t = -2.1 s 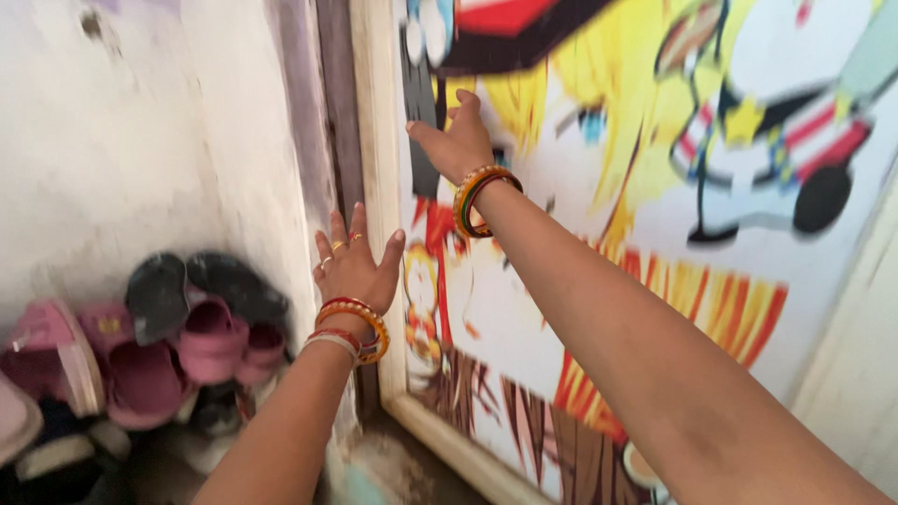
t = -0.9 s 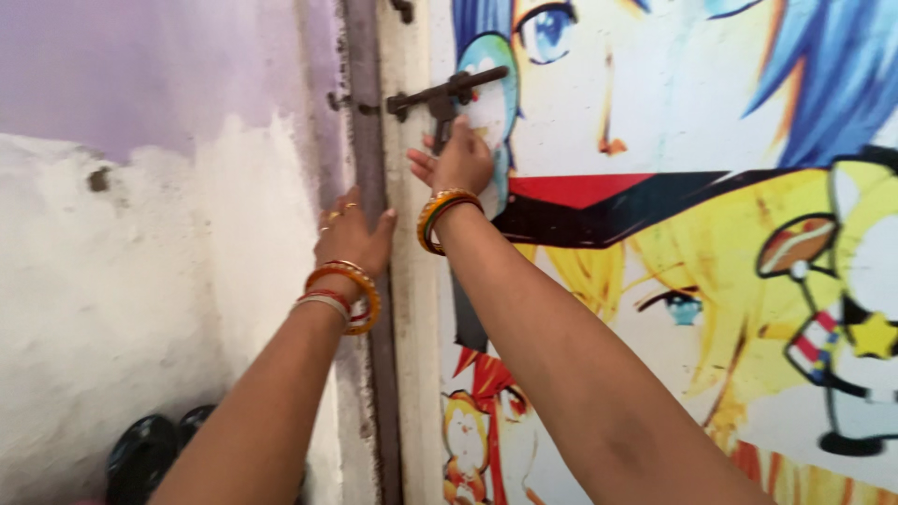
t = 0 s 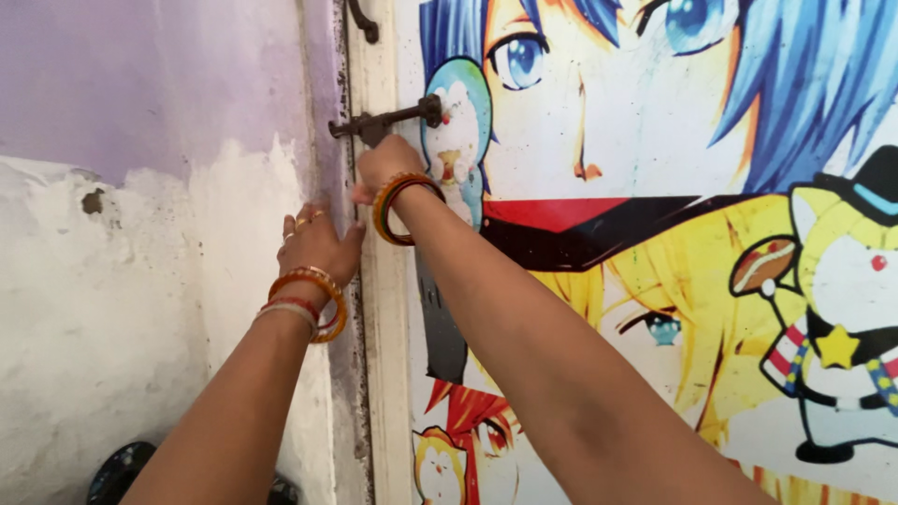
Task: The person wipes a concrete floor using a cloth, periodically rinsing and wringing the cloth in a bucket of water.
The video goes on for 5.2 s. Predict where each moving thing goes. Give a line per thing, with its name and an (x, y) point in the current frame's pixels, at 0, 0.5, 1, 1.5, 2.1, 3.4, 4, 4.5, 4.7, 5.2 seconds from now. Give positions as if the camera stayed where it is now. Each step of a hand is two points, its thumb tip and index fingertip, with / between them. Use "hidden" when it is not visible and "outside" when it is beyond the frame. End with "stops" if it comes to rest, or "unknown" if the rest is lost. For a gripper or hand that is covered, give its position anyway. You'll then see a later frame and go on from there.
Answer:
left hand: (361, 225)/(322, 201) (328, 404)/(315, 347) outside outside outside outside outside outside outside unknown
right hand: (371, 157)/(369, 173) (348, 372)/(343, 321) outside outside outside outside outside unknown

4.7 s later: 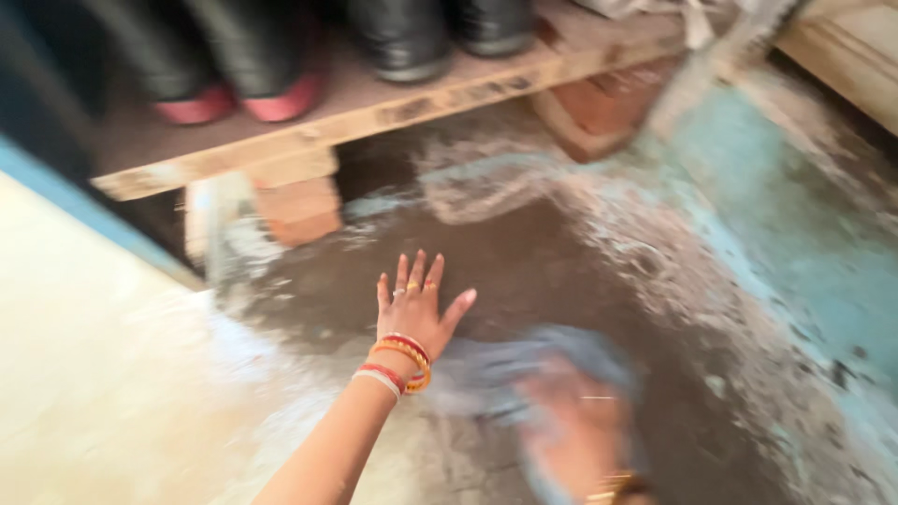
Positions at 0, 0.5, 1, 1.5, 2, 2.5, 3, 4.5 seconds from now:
grey-blue cloth: (540, 386) (420, 299) (412, 258) (828, 412) (701, 398) outside outside outside
left hand: (473, 296)/(436, 255) (369, 295)/(324, 258) (421, 269)/(383, 230) (675, 330)/(634, 275) (867, 407)/(795, 331) outside/(861, 466) outside outside
right hand: (533, 433)/(525, 384) (360, 319)/(367, 273) (379, 289)/(374, 240) (782, 424)/(819, 401) (587, 400)/(600, 356) outside outside outside

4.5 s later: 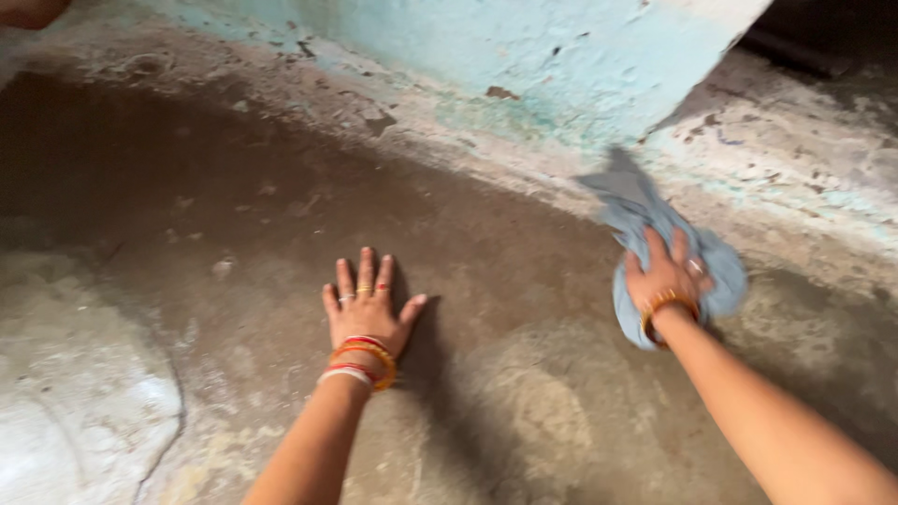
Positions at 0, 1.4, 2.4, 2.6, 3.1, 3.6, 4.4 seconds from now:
grey-blue cloth: (666, 252) (194, 228) (70, 305) (243, 244) (310, 457) (346, 273) (240, 449)
left hand: (423, 298)/(384, 255) (90, 292)/(68, 301) outside (78, 360)/(39, 351) (143, 381)/(107, 351) (206, 379)/(167, 344) (129, 434)/(100, 396)
right hand: (623, 256)/(642, 228) (119, 276)/(117, 230) (23, 345)/(2, 303) (200, 259)/(202, 221) outside/(246, 439) (285, 280)/(292, 238) (160, 449)/(160, 418)

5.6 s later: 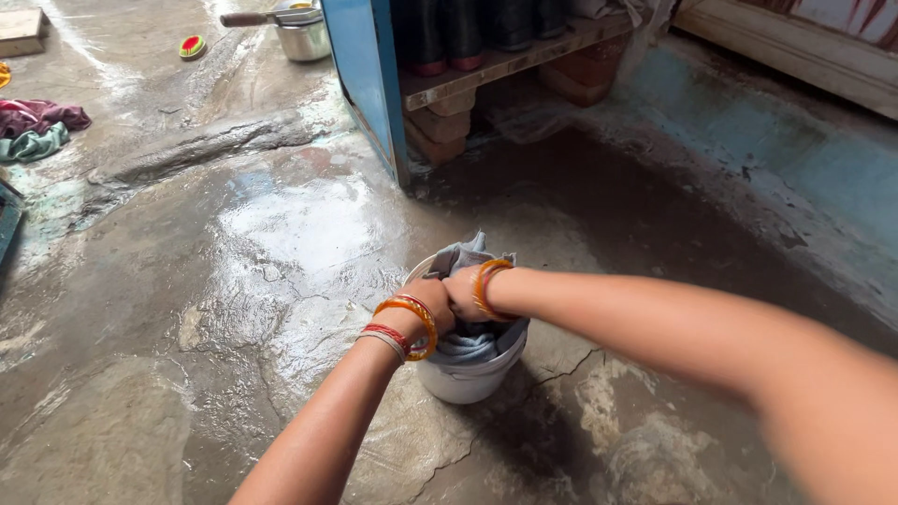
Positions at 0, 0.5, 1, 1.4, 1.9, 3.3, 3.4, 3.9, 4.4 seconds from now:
grey-blue cloth: (470, 297) (467, 279) (400, 249) (365, 211) (357, 196) (379, 215) (390, 231) (380, 207) (367, 113)
white plastic bucket: (466, 345) (466, 345) (415, 288) (378, 234) stops
left hand: (453, 315)/(447, 310) (474, 354)/(457, 340) (392, 297)/(386, 285) (370, 233)/(356, 227) (365, 238)/(354, 229) (361, 190)/(345, 170) (371, 222)/(359, 200) (376, 228)/(370, 201) (379, 216)/(374, 205)
right hand: (456, 313)/(457, 307) (479, 334)/(457, 307) (426, 281)/(422, 274) (373, 241)/(369, 230) (364, 210)/(360, 202) (363, 212)/(363, 190) (376, 234)/(364, 218) (379, 212)/(389, 202) (340, 64)/(327, 50)

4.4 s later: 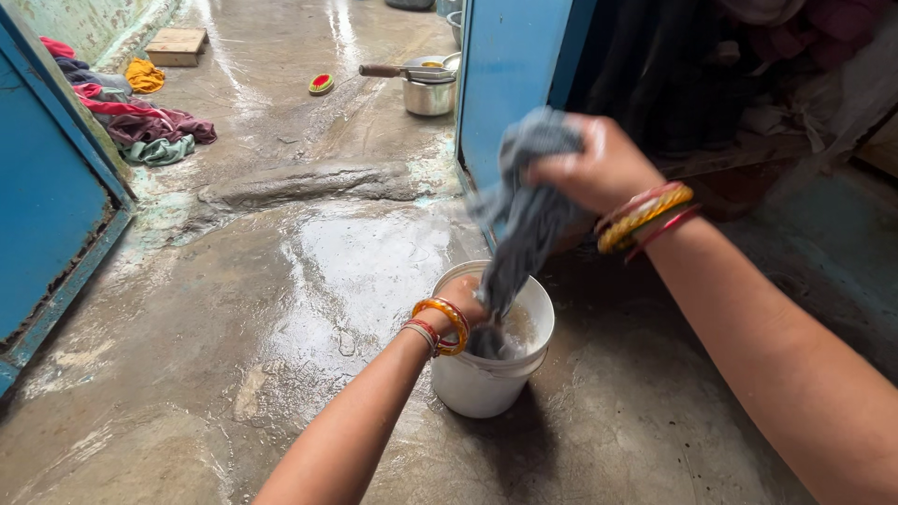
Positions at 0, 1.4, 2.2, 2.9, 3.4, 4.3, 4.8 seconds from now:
grey-blue cloth: (522, 217) (517, 271) (485, 302) (494, 318) (493, 290) (501, 232) (473, 228)
left hand: (492, 322)/(486, 305) (439, 274)/(447, 237) (495, 282)/(506, 274) (509, 306)/(489, 294) (513, 285)/(477, 256) (522, 229)/(502, 216) (496, 217)/(482, 209)
right hand: (531, 176)/(517, 155) (514, 232)/(512, 195) (526, 264)/(492, 240) (503, 294)/(494, 264) (513, 280)/(482, 225) (468, 280)/(473, 261) (470, 307)/(457, 274)

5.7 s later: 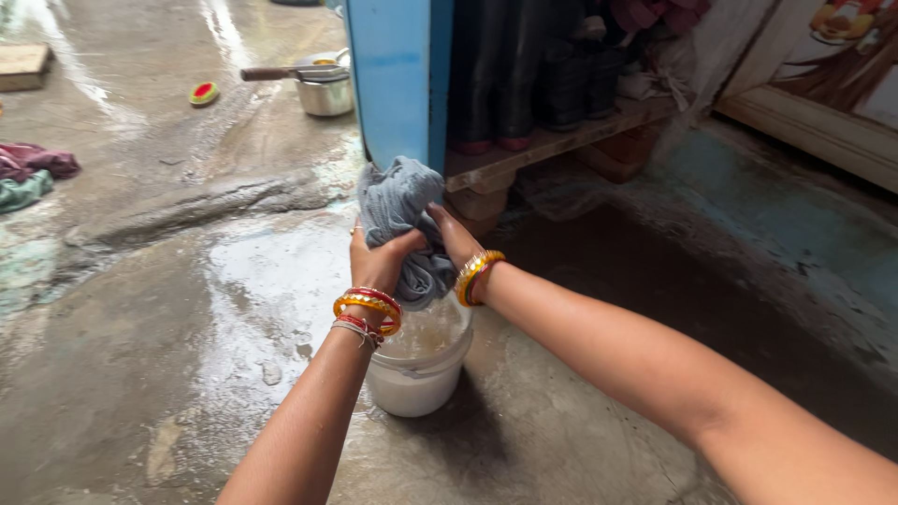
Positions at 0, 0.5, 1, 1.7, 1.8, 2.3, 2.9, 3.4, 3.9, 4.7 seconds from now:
grey-blue cloth: (404, 231) (411, 245) (369, 243) outside outside outside outside outside outside hidden
left hand: (418, 236)/(402, 220) (436, 249)/(415, 241) (393, 237)/(354, 233) outside outside unknown
right hand: (434, 205)/(413, 218) (423, 243)/(397, 256) (391, 238)/(374, 250) outside outside unknown

